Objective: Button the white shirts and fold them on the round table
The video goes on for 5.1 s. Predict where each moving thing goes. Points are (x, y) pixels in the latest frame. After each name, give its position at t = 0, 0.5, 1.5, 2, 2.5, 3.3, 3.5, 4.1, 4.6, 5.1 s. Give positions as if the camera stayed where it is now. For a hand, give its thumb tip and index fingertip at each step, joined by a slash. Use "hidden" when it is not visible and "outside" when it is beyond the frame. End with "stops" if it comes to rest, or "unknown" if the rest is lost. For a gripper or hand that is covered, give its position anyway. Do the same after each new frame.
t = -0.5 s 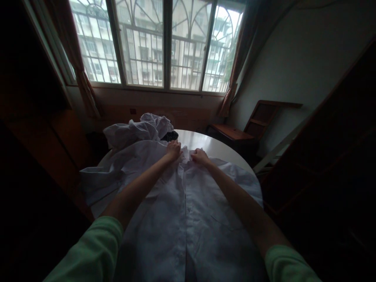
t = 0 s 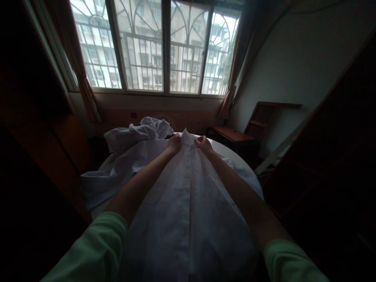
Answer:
white button-up shirt: (185, 200) (184, 207) stops
left hand: (180, 142)/(179, 138) (188, 167)/(191, 163) (189, 173)/(192, 168) (188, 170)/(190, 169) (191, 172)/(192, 173) (187, 176)/(190, 175) stops
right hand: (195, 142)/(196, 139) (190, 163)/(190, 163) (194, 159)/(195, 163) unknown

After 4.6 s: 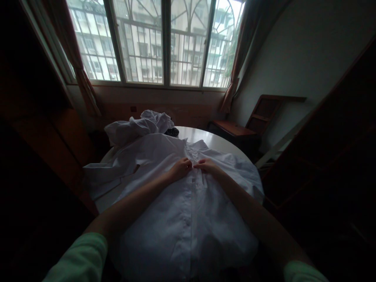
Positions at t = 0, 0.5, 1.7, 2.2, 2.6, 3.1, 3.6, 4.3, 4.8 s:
right hand: (193, 167)/(198, 168) (193, 165)/(196, 166) (191, 167)/(191, 168) (192, 163)/(193, 169) (191, 166)/(190, 168) stops

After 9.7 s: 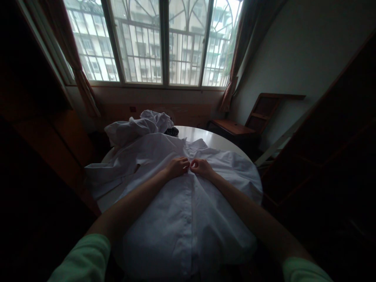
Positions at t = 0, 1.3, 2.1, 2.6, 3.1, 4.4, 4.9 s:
left hand: (187, 168)/(189, 169) (189, 162)/(190, 162) (186, 167)/(193, 165) (185, 166)/(194, 164) (185, 167)/(194, 165) (161, 150)/(156, 138) (158, 138)/(156, 137)
right hand: (191, 168)/(191, 167) (192, 165)/(191, 164) (191, 166)/(189, 166) (193, 164)/(192, 163) (193, 165)/(191, 165) (225, 162)/(230, 159) (224, 150)/(223, 154)

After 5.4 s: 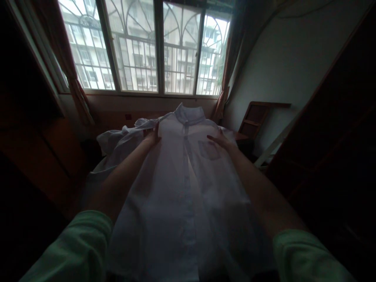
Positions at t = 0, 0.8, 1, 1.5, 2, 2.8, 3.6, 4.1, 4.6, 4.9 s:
white button-up shirt: (185, 192) (185, 186) (186, 184) (188, 186) (188, 188) stops
left hand: (161, 138)/(158, 127) (182, 173)/(184, 171) (192, 174)/(194, 172) (220, 190)/(221, 191) (198, 191)/(201, 191) (181, 167)/(184, 166) (185, 166)/(186, 166) stops

